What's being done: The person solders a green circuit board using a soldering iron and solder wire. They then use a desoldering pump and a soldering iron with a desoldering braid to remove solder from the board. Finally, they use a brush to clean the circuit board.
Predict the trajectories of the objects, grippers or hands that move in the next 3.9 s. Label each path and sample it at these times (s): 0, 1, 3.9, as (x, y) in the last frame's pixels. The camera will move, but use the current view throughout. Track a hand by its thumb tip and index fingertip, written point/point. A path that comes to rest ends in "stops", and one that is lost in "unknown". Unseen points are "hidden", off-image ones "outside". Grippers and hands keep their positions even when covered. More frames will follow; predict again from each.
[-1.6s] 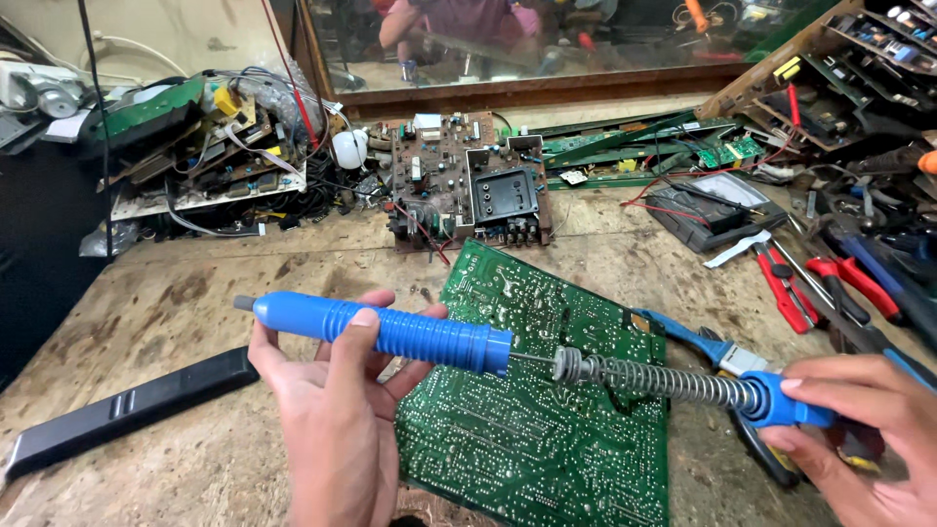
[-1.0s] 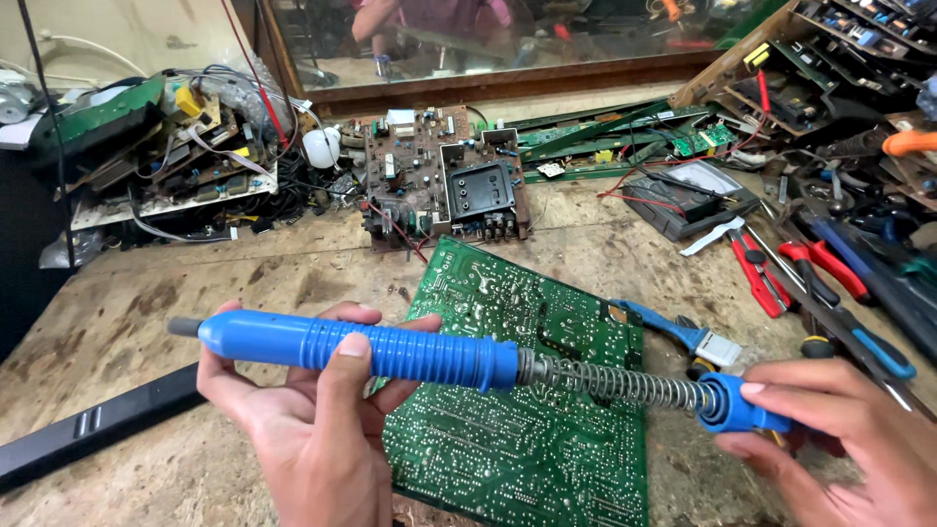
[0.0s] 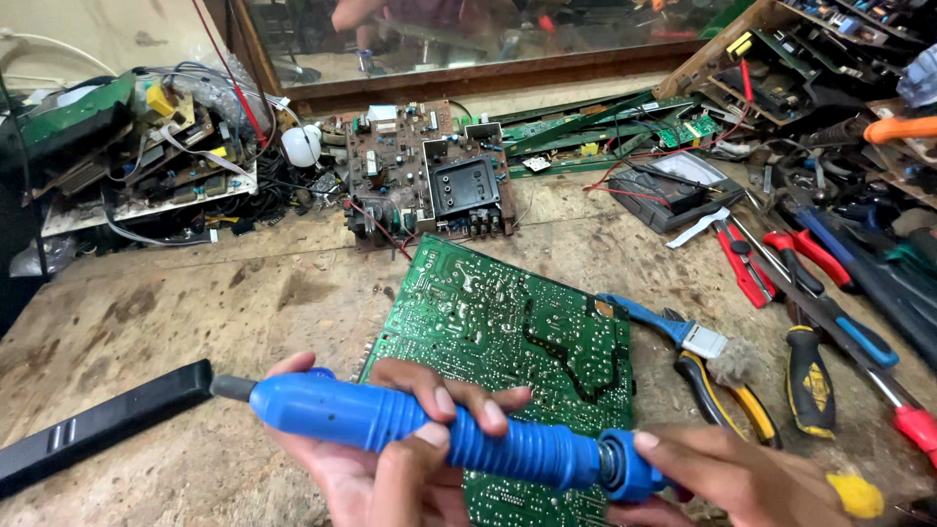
blue desoldering pump with yellow cap: (593, 460) (558, 490) (652, 457)
left hand: (435, 424)/(324, 364) (321, 411)/(334, 424) (476, 467)/(454, 399)
right hand: (634, 514)/(648, 418) outside/(573, 473) (647, 501)/(663, 426)

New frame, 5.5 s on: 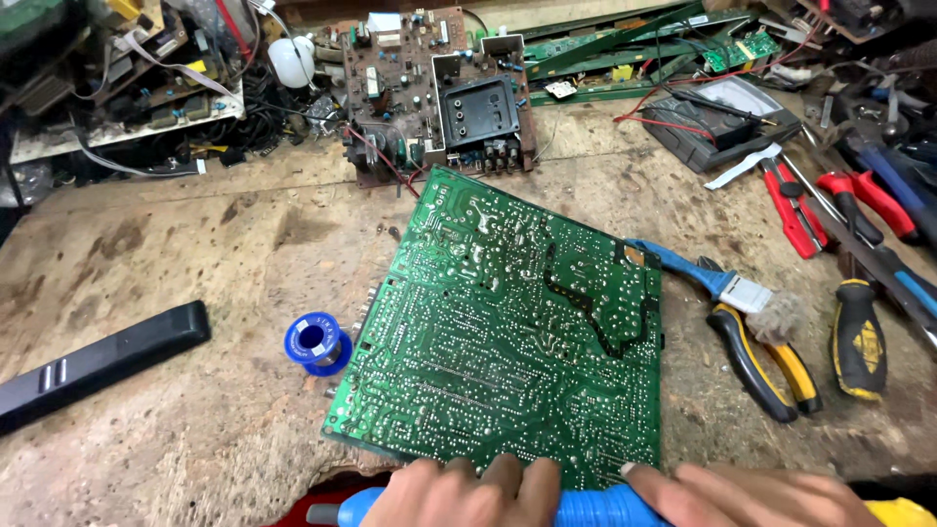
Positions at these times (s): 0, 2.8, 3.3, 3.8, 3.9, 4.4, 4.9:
blue desoldering pump with yellow cap: (630, 509) hidden hidden (520, 466) (453, 384) (405, 309) (407, 301)
large green circuit board: (505, 334) (505, 334) (505, 334) (505, 334) (505, 334) (522, 369) (526, 337)

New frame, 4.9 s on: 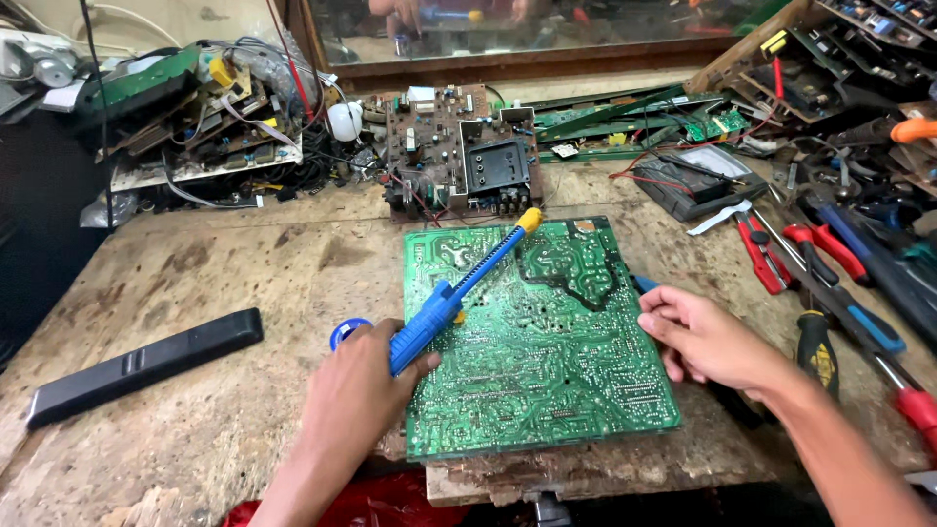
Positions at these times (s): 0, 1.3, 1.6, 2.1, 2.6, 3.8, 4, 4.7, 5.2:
blue desoldering pump with yellow cap: (441, 305) (559, 368) (724, 369) (840, 466) (716, 258) (721, 291) stops
large green circuit board: (533, 334) (551, 308) (551, 308) (539, 327) (542, 328) (585, 268) (604, 231) (594, 266) (527, 325)
left hand: (439, 360)/(406, 351) (581, 404)/(556, 345) (663, 468)/(628, 366) (425, 349)/(419, 311) (425, 332)/(407, 307) (465, 283)/(455, 240) (447, 292)/(441, 258) (479, 324)/(451, 258) (461, 393)/(427, 348)
right hand: (642, 325)/(635, 324) (698, 392)/(648, 320) (788, 298)/(746, 313) (824, 289)/(793, 284) (685, 267)/(697, 211) (672, 304)/(664, 285) (698, 278)/(703, 255) (668, 309)/(673, 276) (567, 415)/(574, 347)

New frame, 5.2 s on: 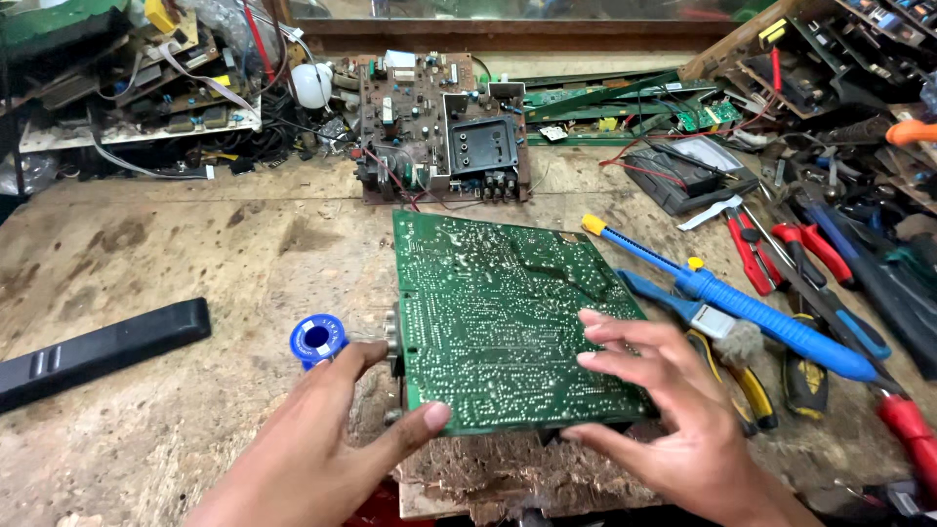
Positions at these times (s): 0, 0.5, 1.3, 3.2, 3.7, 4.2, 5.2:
blue desoldering pump with yellow cap: (703, 285) (703, 285) (703, 285) (703, 285) (703, 285) (703, 285) (764, 243)
large green circuit board: (515, 325) (519, 349) (513, 316) hidden hidden (492, 320) (516, 286)
grey analog multimeter with leads: (688, 174) (688, 174) (688, 174) (704, 160) (653, 187) (595, 208) (595, 201)
left hand: (442, 412)/(401, 353) (420, 500)/(365, 443) (405, 454)/(369, 408) unknown
right hand: (567, 439)/(581, 362) (649, 342)/(656, 364) (643, 322)/(630, 323) (693, 198)/(713, 176) (660, 222)/(680, 213) (641, 260)/(633, 253) (746, 248)/(752, 224)

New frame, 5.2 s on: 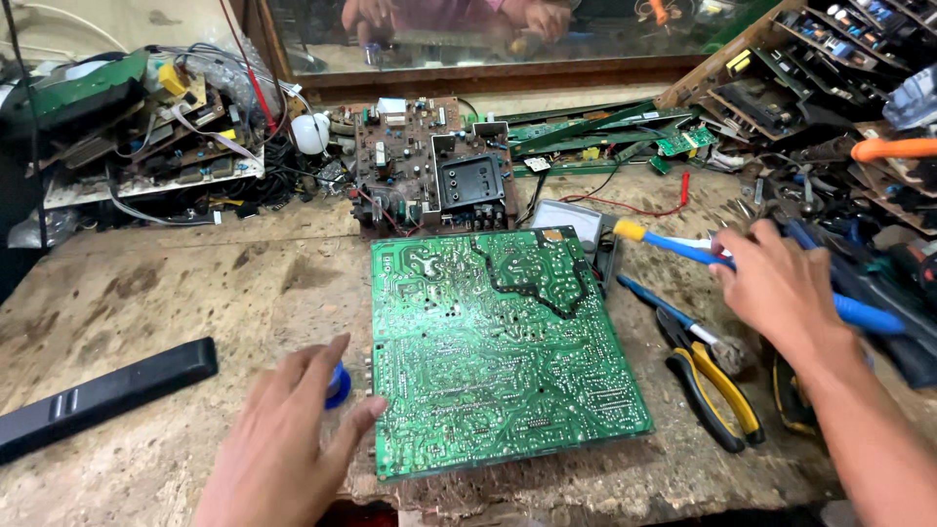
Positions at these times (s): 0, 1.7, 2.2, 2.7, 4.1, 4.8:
blue desoldering pump with yellow cap: (739, 266) (735, 297) stops
blue spool of solder wire: (335, 385) hidden hidden hidden (444, 489) (424, 471)
orange-handled soldering iron: (884, 149) (884, 149) (884, 149) outside (753, 322) (711, 413)
right hand: (716, 273)/(721, 251) (785, 277)/(778, 270) (891, 158)/(919, 151) outside (806, 370)/(739, 327) (731, 407)/(718, 400)

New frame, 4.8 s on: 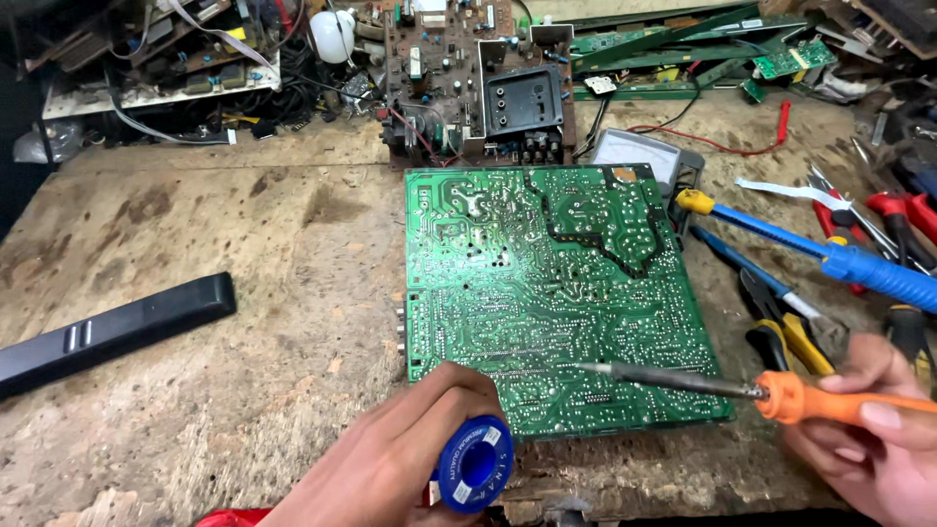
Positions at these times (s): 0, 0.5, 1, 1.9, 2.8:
blue spool of solder wire: (474, 464) (485, 455) (487, 457) (493, 459) (494, 463)
orange-handled soldering iron: (805, 400) (772, 415) (773, 419) (773, 432) (777, 460)
left hand: (504, 503)/(496, 426) (496, 476)/(504, 419) (503, 471)/(505, 421) stops
right hand: (869, 410)/(846, 398) (828, 424)/(806, 414) (833, 432)/(810, 422) (830, 451)/(806, 436) (834, 491)/(792, 456)

